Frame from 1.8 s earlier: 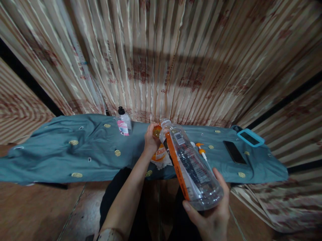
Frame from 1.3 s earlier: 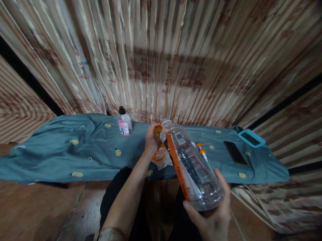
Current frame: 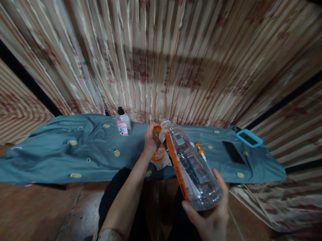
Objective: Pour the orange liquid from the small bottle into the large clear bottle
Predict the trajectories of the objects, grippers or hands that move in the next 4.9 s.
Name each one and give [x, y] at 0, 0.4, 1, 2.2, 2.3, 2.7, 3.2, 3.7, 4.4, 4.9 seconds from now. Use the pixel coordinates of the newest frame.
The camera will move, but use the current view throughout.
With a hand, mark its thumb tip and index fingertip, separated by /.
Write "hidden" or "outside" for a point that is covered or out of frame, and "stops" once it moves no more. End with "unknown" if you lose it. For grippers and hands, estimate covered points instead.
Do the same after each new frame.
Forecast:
right hand: [183, 193]/[215, 170] [183, 194]/[215, 171] [183, 194]/[215, 170] [183, 194]/[214, 170] [183, 194]/[214, 170] [181, 196]/[214, 171] [181, 193]/[214, 171] [183, 195]/[215, 171] [186, 194]/[213, 170] [190, 193]/[213, 169]

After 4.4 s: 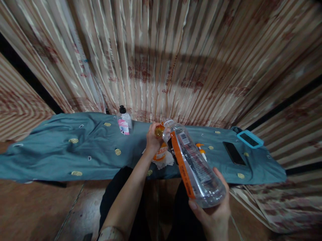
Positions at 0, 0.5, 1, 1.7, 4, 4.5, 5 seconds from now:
large clear bottle with orange label: [195, 165] [197, 164] [195, 164] [190, 162] hidden [189, 169] [190, 167]

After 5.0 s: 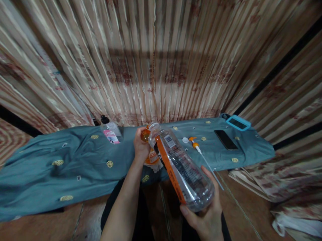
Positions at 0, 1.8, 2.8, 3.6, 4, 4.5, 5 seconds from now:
large clear bottle with orange label: [181, 168] [185, 167] [182, 168] [181, 167] [187, 164] [189, 163] [189, 165]
right hand: [180, 198]/[202, 170] [184, 199]/[205, 167] [181, 198]/[202, 171] [181, 197]/[200, 171] [190, 196]/[200, 170] [195, 195]/[201, 169] [191, 197]/[203, 171]

